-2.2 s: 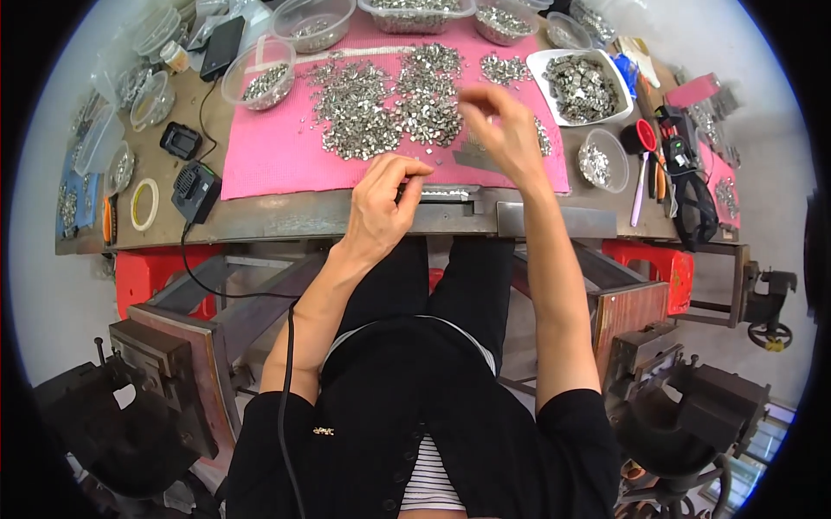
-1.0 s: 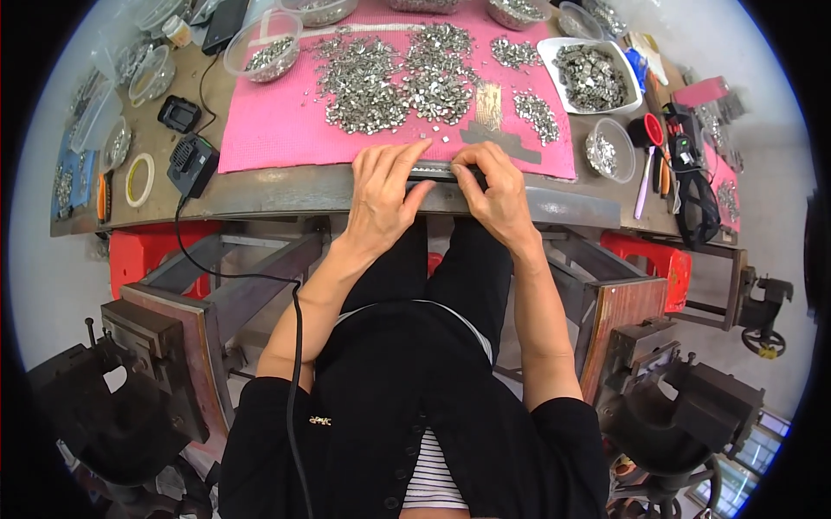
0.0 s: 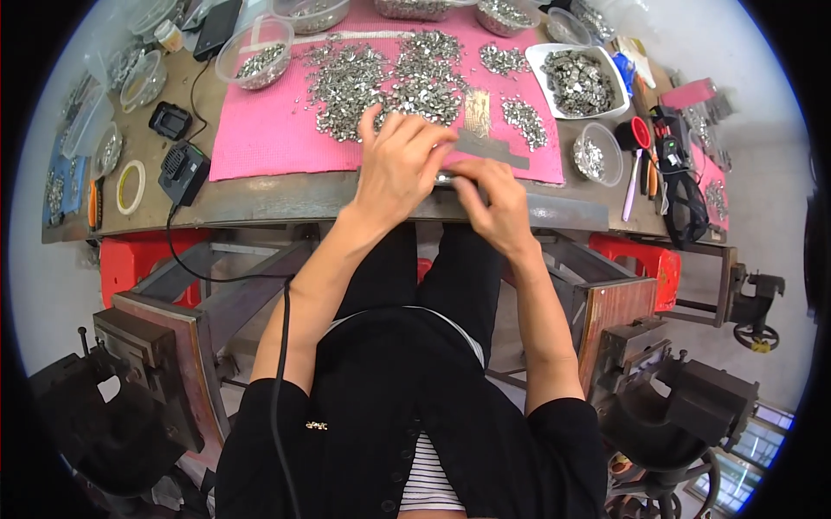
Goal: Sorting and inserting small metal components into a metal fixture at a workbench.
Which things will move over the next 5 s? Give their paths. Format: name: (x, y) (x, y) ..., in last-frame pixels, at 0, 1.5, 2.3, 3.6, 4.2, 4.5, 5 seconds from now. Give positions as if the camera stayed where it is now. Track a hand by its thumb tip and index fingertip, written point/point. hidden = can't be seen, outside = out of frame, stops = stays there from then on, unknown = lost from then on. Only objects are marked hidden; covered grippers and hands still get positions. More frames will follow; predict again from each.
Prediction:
pinch of tiny metal pins: hidden hidden (569, 27) (479, 125) stops
left hand: (447, 149)/(451, 137) (458, 93)/(458, 84) (450, 92)/(451, 81) (455, 113)/(457, 107) (457, 136)/(455, 131) (452, 135)/(458, 127) (470, 129)/(468, 122)
right hand: (462, 180)/(462, 167) (549, 38)/(550, 31) (563, 30)/(563, 29) (497, 123)/(490, 113) (498, 127)/(493, 118) (488, 136)/(486, 125) (483, 128)/(481, 125)

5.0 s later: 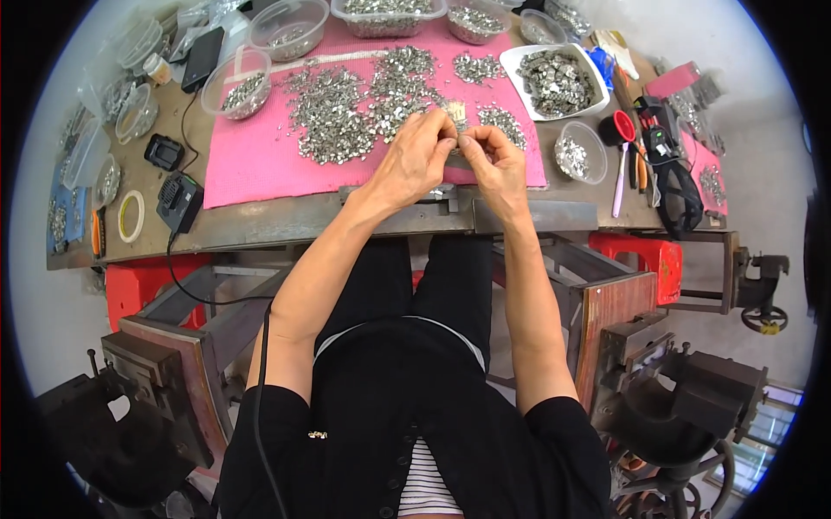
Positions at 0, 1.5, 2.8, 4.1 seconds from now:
left hand: (449, 141)/(446, 134) (415, 188)/(415, 185) (417, 194)/(420, 186) (413, 201)/(412, 168)
right hand: (462, 139)/(461, 137) (457, 179)/(456, 175) (474, 163)/(474, 156) (434, 187)/(438, 185)

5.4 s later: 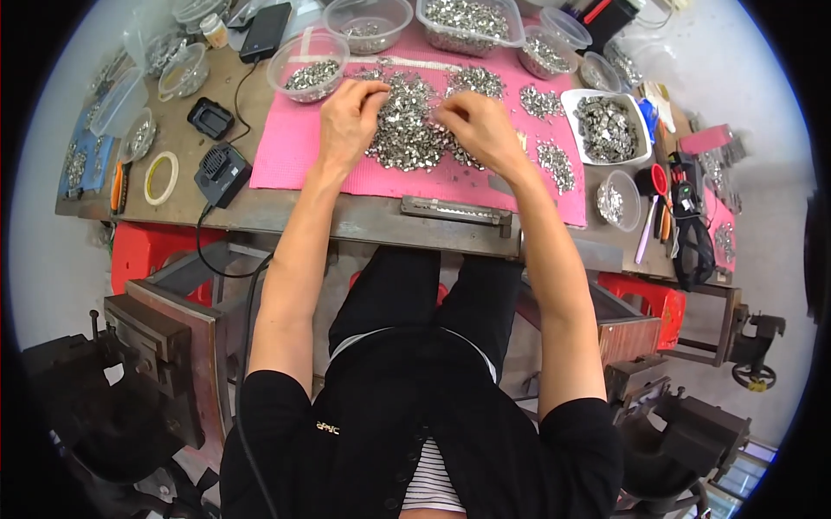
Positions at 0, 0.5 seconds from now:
left hand: (383, 97)/(386, 90) (448, 167)/(454, 159)
right hand: (437, 107)/(438, 103) (462, 177)/(464, 169)

